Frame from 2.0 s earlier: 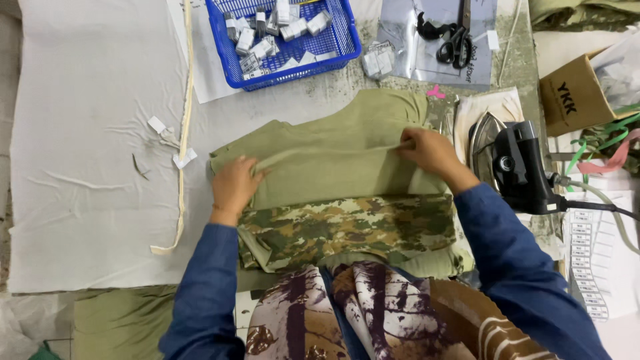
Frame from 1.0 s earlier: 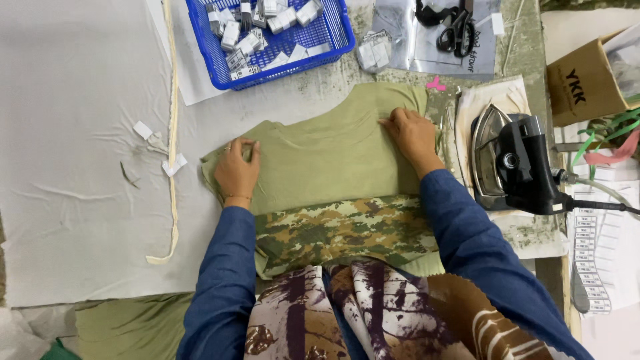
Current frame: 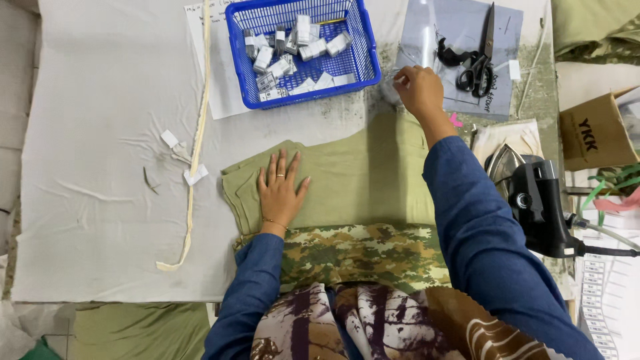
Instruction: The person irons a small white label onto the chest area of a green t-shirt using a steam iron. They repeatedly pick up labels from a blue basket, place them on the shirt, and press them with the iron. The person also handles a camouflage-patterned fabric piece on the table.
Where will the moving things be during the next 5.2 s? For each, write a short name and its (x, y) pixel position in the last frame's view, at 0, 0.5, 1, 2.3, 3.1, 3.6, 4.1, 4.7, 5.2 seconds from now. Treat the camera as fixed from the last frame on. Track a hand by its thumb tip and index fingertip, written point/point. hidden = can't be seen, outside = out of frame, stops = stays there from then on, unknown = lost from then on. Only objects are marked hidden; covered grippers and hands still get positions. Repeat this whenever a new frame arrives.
black steam iron: (530, 202) (530, 202) (530, 202) (530, 202) (519, 198) (348, 193) (515, 199) (529, 203) (529, 203)
small white printed label: hidden hidden (408, 91) (353, 194) stops
left hand: (308, 179)/(298, 153) (309, 179)/(298, 154) (329, 188)/(316, 162) (340, 198)/(305, 164) (272, 179)/(253, 158) (252, 180)/(233, 162) (252, 178)/(240, 159) (361, 259)/(345, 239) (330, 249)/(339, 244)
right hand: (397, 85)/(396, 81) (402, 78)/(407, 64) (401, 97)/(408, 89) (363, 198)/(378, 188) (512, 162)/(539, 170) (318, 199)/(331, 175) (523, 162)/(549, 176) (363, 228)/(376, 237) (366, 253)/(364, 243)

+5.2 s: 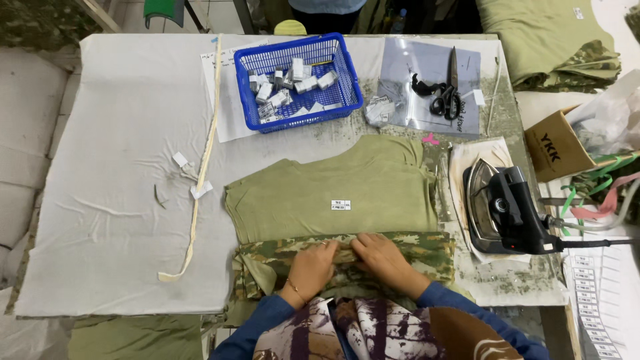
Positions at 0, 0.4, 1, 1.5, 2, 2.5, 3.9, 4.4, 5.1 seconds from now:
black steam iron: (503, 208) (503, 208) (503, 208) (503, 208) (503, 208) (503, 208) (503, 208) (503, 208) (388, 197)
small white printed label: hidden hidden hidden hidden hidden (337, 169) (339, 203) stops
green and camouflage t-shirt: (345, 255) (340, 238) (339, 202) (335, 194) stops
left hand: (325, 257)/(332, 251) (273, 239)/(276, 231) (281, 178)/(271, 178) (295, 186)/(281, 166) (314, 195)/(305, 172) (331, 190)/(332, 177) (328, 207)/(299, 177) (321, 201)/(296, 175) (259, 189)/(256, 175)
right hand: (359, 261)/(356, 249) (424, 235)/(404, 224) (400, 172)/(404, 168) (385, 180)/(404, 158) (383, 117)/(387, 108) (345, 174)/(345, 172) (349, 203)/(362, 195) (358, 203)/(369, 195) (367, 201)/(371, 180)

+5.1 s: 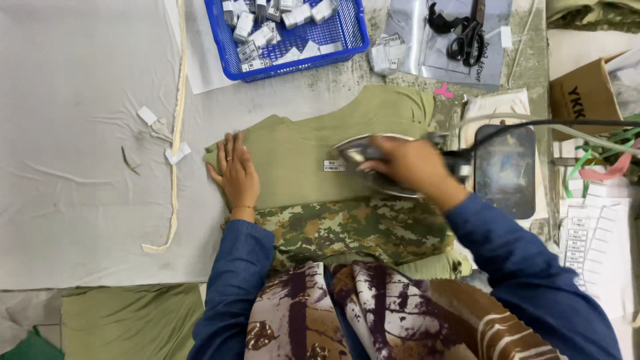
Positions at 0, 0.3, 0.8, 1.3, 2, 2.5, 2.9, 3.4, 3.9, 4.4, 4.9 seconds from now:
black steam iron: (392, 164) (348, 164) (504, 173) (514, 174) stops
small white printed label: hidden hidden hidden hidden hidden hidden hidden hidden hidden (396, 56) (373, 89)
green and camouflage t-shirt: (345, 230) (345, 230) (345, 230) (342, 230) (336, 177) (334, 172) (332, 163) stops
left hand: (244, 150)/(239, 133) (238, 152)/(236, 135) (241, 151)/(238, 135) (348, 234)/(339, 223) (258, 175)/(255, 166) (267, 136)/(251, 144) (317, 178)/(319, 156) (298, 156)/(287, 131) (299, 155)/(287, 130) (299, 155)/(286, 130) (303, 153)/(291, 135)
right hand: (368, 169)/(374, 144) (318, 171)/(322, 142) (514, 133)/(539, 146) (351, 227)/(353, 228) (420, 170)/(417, 159) (410, 128)/(412, 127) (350, 199)/(353, 167) (393, 86)/(405, 61) (406, 50)/(411, 44) (396, 60)/(398, 54) (380, 93)/(382, 99)

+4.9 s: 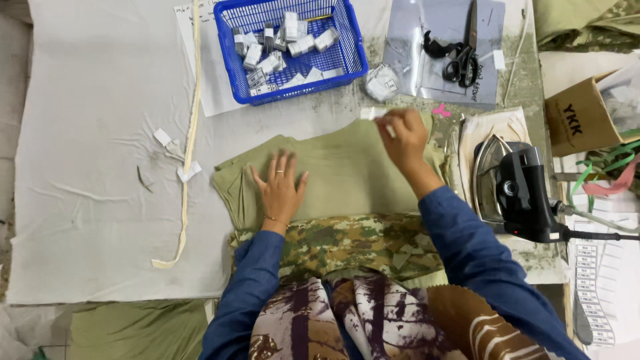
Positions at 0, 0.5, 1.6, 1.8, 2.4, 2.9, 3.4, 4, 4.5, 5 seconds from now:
black steam iron: (514, 190) (514, 190) (514, 190) (514, 190) (514, 190) (510, 189) (372, 181) (487, 187) (512, 193) (512, 193)
small white printed label: (373, 113) (341, 192) stops
left hand: (308, 174)/(296, 157) (342, 193)/(345, 199) (327, 189)/(296, 160) (328, 193)/(295, 161) (328, 192)/(301, 164) (280, 179)/(267, 159) (260, 173)/(249, 156) (257, 175)/(249, 159) (312, 206)/(303, 191) (308, 248)/(310, 239)
right hand: (379, 117)/(381, 122) (365, 189)/(368, 176) (351, 189)/(369, 183) (349, 188)/(367, 182) (349, 190)/(368, 186) (517, 163)/(545, 164) (341, 201)/(346, 172) (469, 152)/(491, 148) (354, 255)/(360, 242) (387, 246)/(389, 230)

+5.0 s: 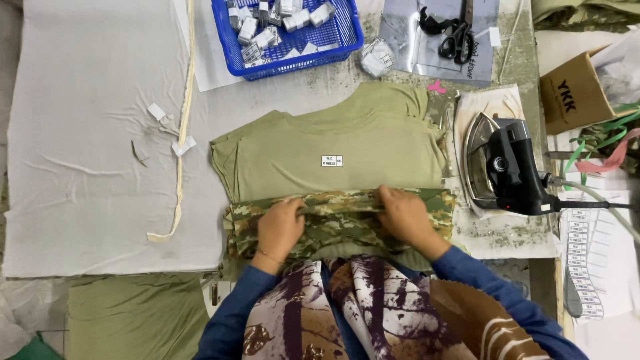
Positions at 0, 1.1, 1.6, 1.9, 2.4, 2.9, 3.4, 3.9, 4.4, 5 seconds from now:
small white printed label: hidden hidden hidden hidden hidden (382, 51) (324, 144) (332, 169) (337, 163) (337, 159)
green and camouflage t-shirt: (340, 210) (340, 164) (340, 164) (336, 157) stops
left hand: (303, 218)/(304, 209) (291, 139)/(269, 141) (283, 136)/(273, 136) (278, 130)/(266, 130) (309, 151)/(298, 127) (283, 140)/(268, 119) (316, 142)/(320, 134) (339, 173)/(327, 146) (335, 163)/(324, 140) (324, 166)/(290, 130)
right hand: (381, 217)/(383, 201) (395, 134)/(406, 131) (401, 131)/(406, 131) (397, 120)/(404, 118) (381, 63)/(384, 58) (387, 51)/(385, 51) (332, 162)/(329, 144) (349, 150)/(358, 125) (344, 167)/(343, 154) (348, 162)/(363, 153)

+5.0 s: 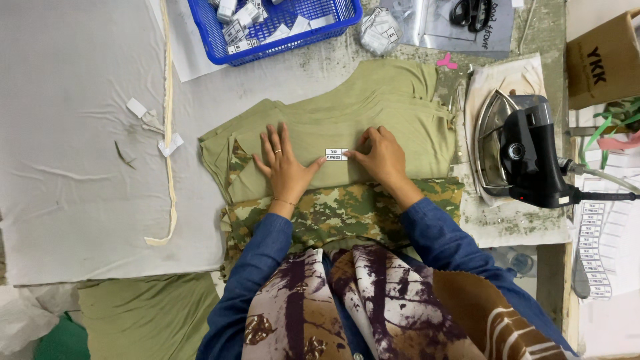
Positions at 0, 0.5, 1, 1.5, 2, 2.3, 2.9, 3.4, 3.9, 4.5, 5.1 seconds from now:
black steam iron: (520, 149) (520, 149) (520, 149) (371, 152) (451, 147) (514, 149) (519, 150) stops
green and camouflage t-shirt: (345, 212) (345, 212) (345, 212) (345, 212) (345, 212) (345, 212) (339, 209) (342, 200) (337, 154) (334, 149) (334, 149)
left hand: (322, 162)/(283, 124) (323, 162)/(285, 124) (266, 141)/(240, 122) (238, 141)/(224, 125) (237, 145)/(221, 129) (248, 147)/(225, 129) (332, 218)/(328, 213) (280, 219)/(276, 217) (273, 130)/(263, 128) (318, 184)/(307, 152) (296, 147)/(277, 120)
right hand: (347, 156)/(364, 146) (346, 156)/(362, 148) (523, 114)/(572, 120) (336, 175)/(337, 147) (433, 113)/(445, 97) (516, 108)/(540, 105) (348, 216)/(353, 214) (412, 196)/(408, 184) (402, 121)/(407, 115) (364, 170)/(370, 135) (378, 32)/(386, 20)

